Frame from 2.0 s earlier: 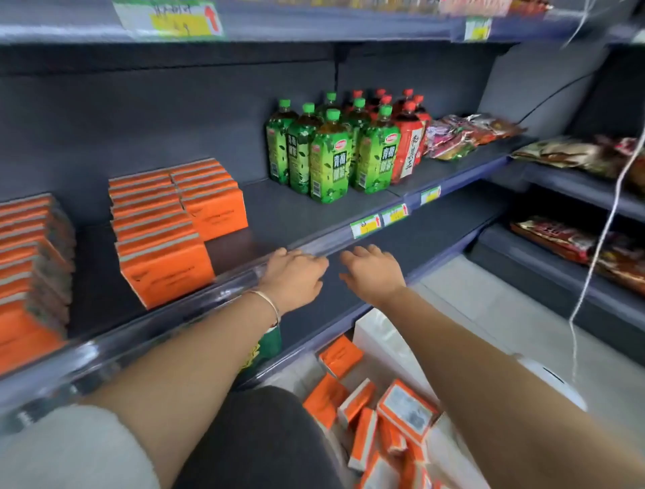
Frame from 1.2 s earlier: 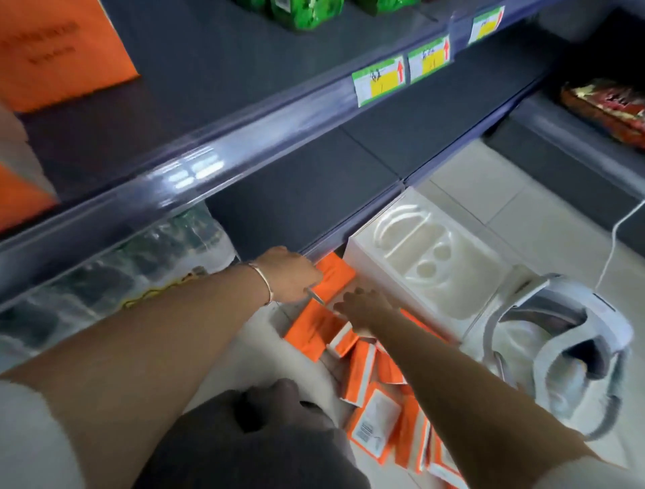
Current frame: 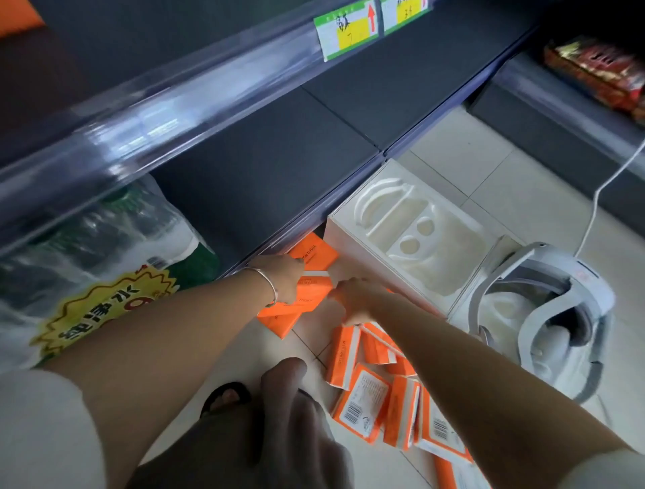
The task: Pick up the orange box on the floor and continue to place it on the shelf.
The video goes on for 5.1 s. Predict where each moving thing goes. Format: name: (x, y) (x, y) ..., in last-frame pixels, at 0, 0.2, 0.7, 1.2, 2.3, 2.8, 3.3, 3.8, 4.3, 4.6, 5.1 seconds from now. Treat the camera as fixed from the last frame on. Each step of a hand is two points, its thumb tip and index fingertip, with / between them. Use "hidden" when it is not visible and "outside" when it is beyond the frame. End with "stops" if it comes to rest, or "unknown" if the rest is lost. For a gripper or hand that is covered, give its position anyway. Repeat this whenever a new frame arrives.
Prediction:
orange tissue pack: (300, 293) (305, 289) (312, 272) (258, 189) outside outside outside stops
orange tissue pack: (344, 356) (342, 359) (323, 337) (306, 248) outside outside outside outside outside stops
left hand: (284, 285)/(292, 268) (287, 282)/(294, 267) (294, 264)/(300, 245) (235, 200)/(222, 143) outside outside outside outside (203, 190)/(203, 173) (257, 262)/(257, 253) (274, 259)/(277, 254)
right hand: (346, 318)/(329, 296) (348, 334)/(329, 323) (339, 313)/(321, 305) (345, 243)/(338, 218) outside outside outside outside (258, 169)/(260, 131) (318, 252)/(309, 229) (293, 294)/(274, 280)

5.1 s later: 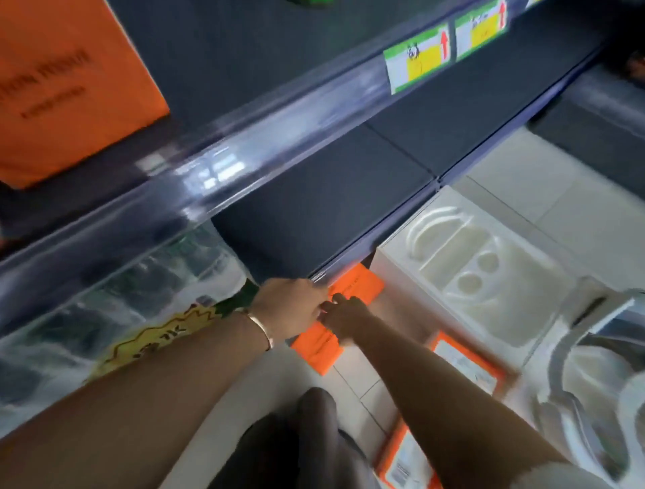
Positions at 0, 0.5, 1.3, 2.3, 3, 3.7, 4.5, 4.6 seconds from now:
orange tissue pack: (319, 347) (323, 348) (362, 303) (326, 340) (321, 348) (268, 368) hidden hidden
orange tissue pack: (357, 285) (357, 285) hidden (353, 290) (365, 344) (379, 237) (19, 120) (28, 129)
left hand: (322, 297)/(324, 291) (295, 338)/(291, 333) (357, 296)/(329, 249) (305, 338)/(309, 318) (299, 343)/(306, 323) (243, 309)/(240, 230) unknown
right hand: (337, 329)/(317, 312) (338, 337)/(323, 310) (363, 318)/(351, 293) (364, 321)/(343, 293) (371, 341)/(369, 319) (400, 254)/(398, 200) (6, 46)/outside (5, 53)/outside

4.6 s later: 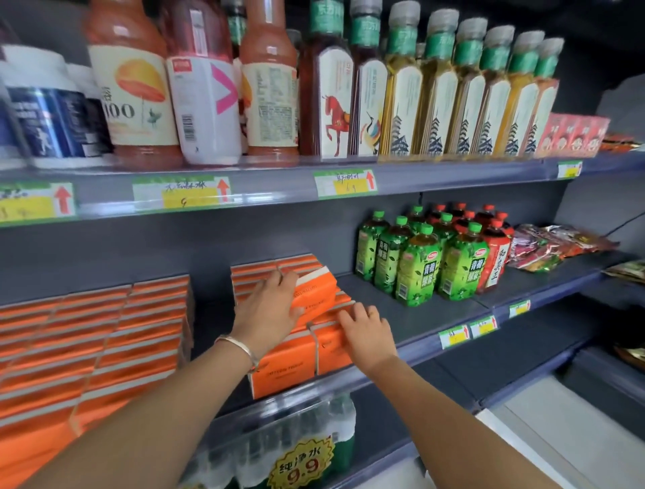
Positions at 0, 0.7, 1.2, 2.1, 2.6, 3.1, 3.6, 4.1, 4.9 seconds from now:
orange tissue pack: (311, 293) (343, 298) (354, 268) (329, 266) (334, 264) stops
left hand: (302, 304)/(296, 275) (336, 304)/(336, 274) (318, 274)/(317, 255) (306, 265)/(303, 257) (301, 281)/(298, 268) (255, 297)/(232, 283) (269, 298)/(253, 286) (272, 318)/(252, 310) (339, 328)/(342, 325)
right hand: (356, 333)/(344, 313) (350, 306)/(348, 279) (374, 274)/(372, 260) (342, 259)/(338, 247) (341, 282)/(345, 274) (321, 298)/(328, 280) (315, 293)/(321, 277) (332, 306)/(342, 291) (373, 323)/(371, 304)

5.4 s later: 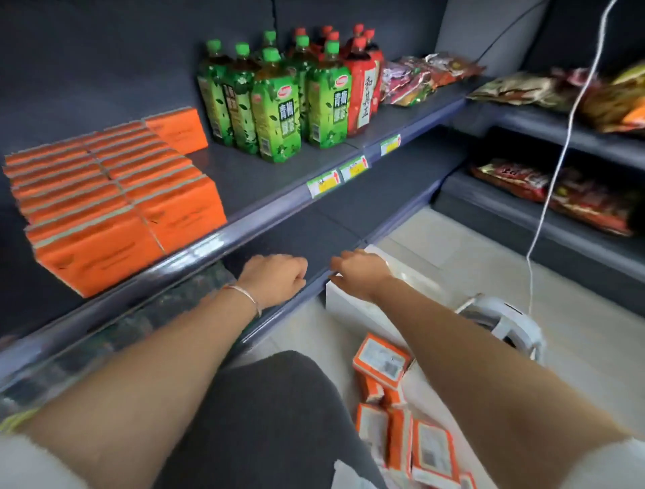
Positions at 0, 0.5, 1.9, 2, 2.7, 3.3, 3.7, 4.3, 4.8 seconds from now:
orange tissue pack: (382, 359) (374, 363) (333, 325) (335, 325) (321, 283) (219, 128) (149, 75) (137, 85) (169, 99)
orange tissue pack: (394, 395) (394, 395) (391, 387) (388, 391) (350, 322) (283, 163) (204, 128) (174, 136) (174, 119)
left hand: (303, 273)/(299, 274) (333, 328)/(335, 330) (320, 316)/(324, 306) (321, 317)/(325, 306) (304, 283)/(304, 268) (196, 147)/(192, 113) (130, 93)/(122, 63) (118, 95)/(108, 67) (152, 101)/(146, 72)
right hand: (334, 273)/(335, 266) (367, 364)/(364, 335) (366, 354)/(366, 343) (362, 359)/(365, 342) (352, 314)/(360, 300) (284, 159)/(300, 150) (211, 131)/(213, 111) (184, 129)/(177, 110) (179, 104)/(173, 58)

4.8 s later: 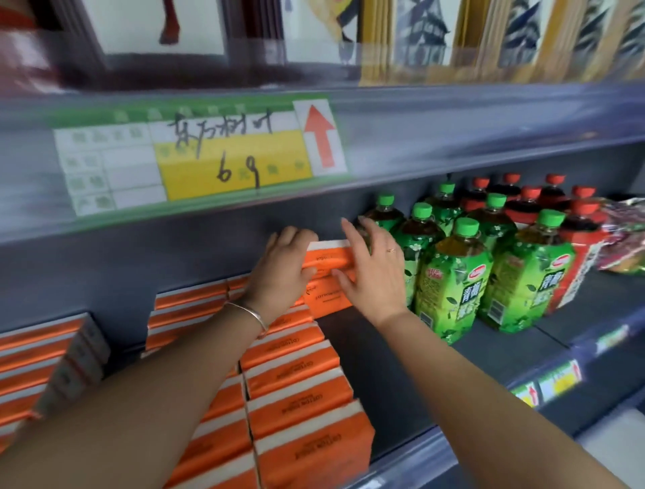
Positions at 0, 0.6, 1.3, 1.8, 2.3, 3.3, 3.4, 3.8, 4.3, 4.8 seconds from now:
orange tissue pack: (328, 258) (332, 301) (342, 290) stops
left hand: (312, 267)/(314, 236) (298, 287)/(313, 271) (351, 339)/(367, 321) outside outside outside outside outside outside outside
right hand: (338, 270)/(347, 223) (356, 300)/(341, 276) (390, 351)/(388, 321) outside outside outside outside outside outside outside

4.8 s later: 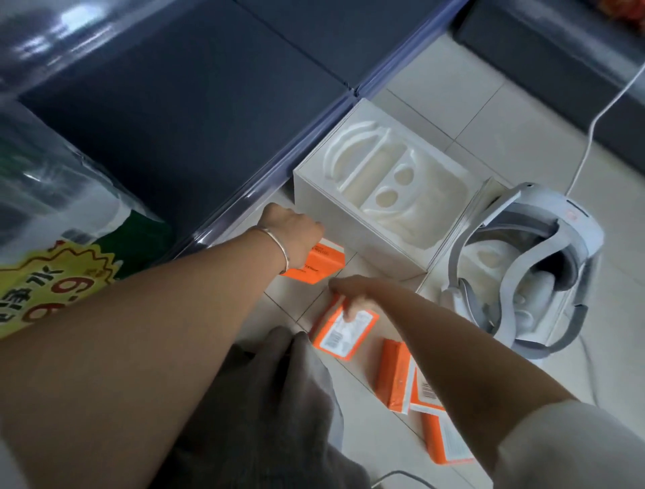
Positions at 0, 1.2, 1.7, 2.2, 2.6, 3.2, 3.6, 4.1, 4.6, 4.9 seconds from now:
orange tissue pack: (317, 262) hidden hidden hidden hidden hidden outside outside outside outside
orange tissue pack: (345, 328) hidden outside outside outside outside stops

